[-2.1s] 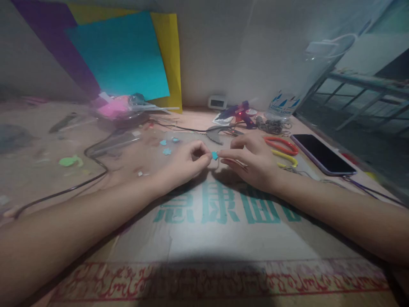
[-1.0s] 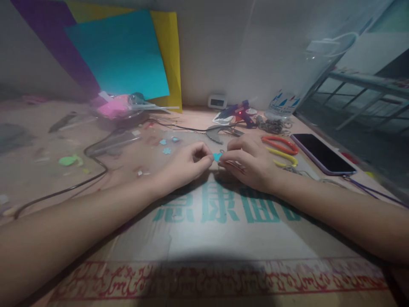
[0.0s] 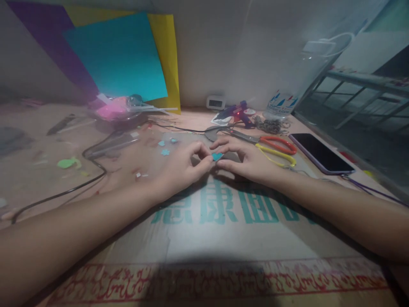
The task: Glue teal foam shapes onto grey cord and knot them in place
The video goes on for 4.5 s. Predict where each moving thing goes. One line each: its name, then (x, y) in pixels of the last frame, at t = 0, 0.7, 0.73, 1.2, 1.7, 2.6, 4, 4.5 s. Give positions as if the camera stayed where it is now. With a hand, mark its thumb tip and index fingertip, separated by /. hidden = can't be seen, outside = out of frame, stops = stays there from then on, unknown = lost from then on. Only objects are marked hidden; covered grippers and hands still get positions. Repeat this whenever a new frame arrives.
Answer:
small teal foam shape: (217, 157) (214, 153) (214, 153) (216, 157) (212, 147) (214, 154) (219, 157) (215, 157)
grey cord: (220, 155) (219, 153) (219, 154) (218, 149) (217, 144) (211, 149) hidden (215, 164)
left hand: (212, 157)/(207, 163) (207, 154)/(203, 159) (207, 154)/(203, 160) (210, 159)/(207, 164) (209, 149)/(205, 157) (211, 158)/(207, 165) (216, 162)/(213, 167) (211, 159)/(209, 165)
right hand: (217, 164)/(215, 160) (222, 147)/(222, 160) (222, 147)/(220, 159) (220, 154)/(215, 153) (214, 162)/(211, 161) (215, 160)/(213, 157) (216, 163)/(218, 162) (221, 149)/(220, 157)

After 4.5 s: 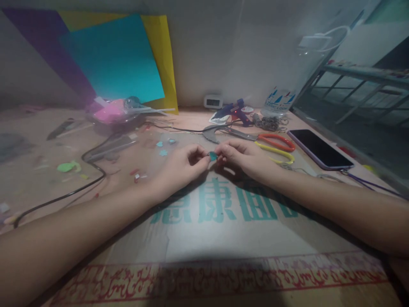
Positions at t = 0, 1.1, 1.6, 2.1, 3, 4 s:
grey cord: (213, 163) (224, 157) (224, 157) hidden hidden hidden
right hand: (218, 148)/(218, 156) (231, 139)/(239, 132) (230, 140)/(227, 139) (218, 152)/(217, 160) (216, 154)/(217, 161) (216, 153)/(218, 163)

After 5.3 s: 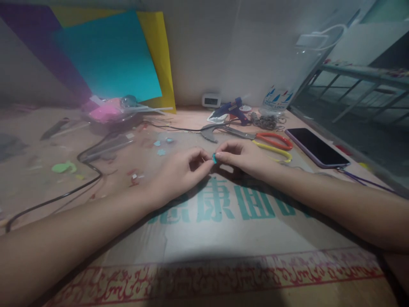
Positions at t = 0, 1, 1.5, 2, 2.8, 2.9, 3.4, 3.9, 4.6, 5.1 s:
left hand: (213, 163)/(210, 168) (212, 162)/(207, 173) (211, 163)/(205, 174) (210, 166)/(204, 175) (214, 160)/(210, 167) (214, 160)/(210, 167) (210, 164)/(207, 170) (215, 165)/(209, 171) (213, 165)/(209, 170) (211, 168)/(205, 173)
right hand: (212, 156)/(216, 159) (213, 154)/(216, 159) (218, 144)/(224, 150) (211, 164)/(214, 163) (212, 159)/(216, 158) (213, 159)/(216, 159) (215, 159)/(214, 160) (215, 156)/(217, 159) (217, 150)/(215, 154) (214, 160)/(215, 162)

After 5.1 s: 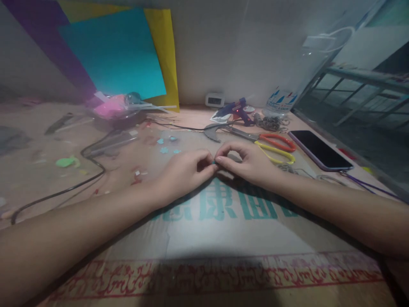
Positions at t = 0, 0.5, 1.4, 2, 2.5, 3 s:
left hand: (214, 167)/(208, 172) (218, 163)/(210, 169) (216, 163)/(212, 167) (211, 162)/(209, 166) (217, 162)/(212, 164) (212, 159)/(209, 164)
right hand: (217, 160)/(218, 162) (224, 140)/(225, 148) (217, 155)/(218, 156) (221, 151)/(219, 153) (219, 155)/(221, 156) (220, 150)/(219, 156)

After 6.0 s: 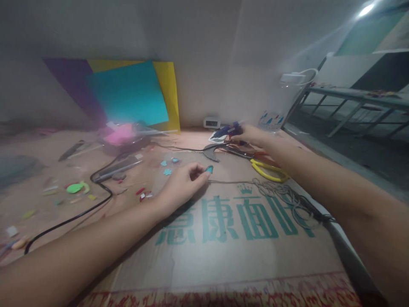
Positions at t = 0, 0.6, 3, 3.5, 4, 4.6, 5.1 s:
grey cord: (230, 182) (227, 182) (221, 183) stops
dark blue hot glue gun: (228, 130) (246, 119) hidden hidden (247, 172) (247, 175) (253, 164)
right hand: (229, 140)/(231, 135) (236, 134)/(233, 137) unknown

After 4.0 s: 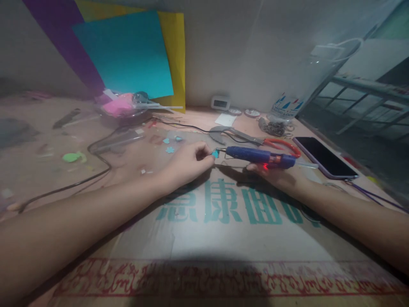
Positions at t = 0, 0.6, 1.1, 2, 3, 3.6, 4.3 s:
grey cord: (229, 166) (228, 167) (229, 166) (234, 166) (221, 164) stops
dark blue hot glue gun: (258, 157) (259, 159) (270, 147) (236, 111) (240, 110) stops
left hand: (212, 159)/(209, 163) (211, 158)/(209, 162) (211, 157)/(208, 161) (214, 159)/(208, 162) (216, 160)/(212, 166) (222, 156)/(216, 167) (221, 157)/(212, 168)
right hand: (246, 162)/(251, 160) (245, 165)/(258, 166) (256, 153)/(254, 162) (235, 117)/(235, 120) (223, 156)/(223, 158) stops

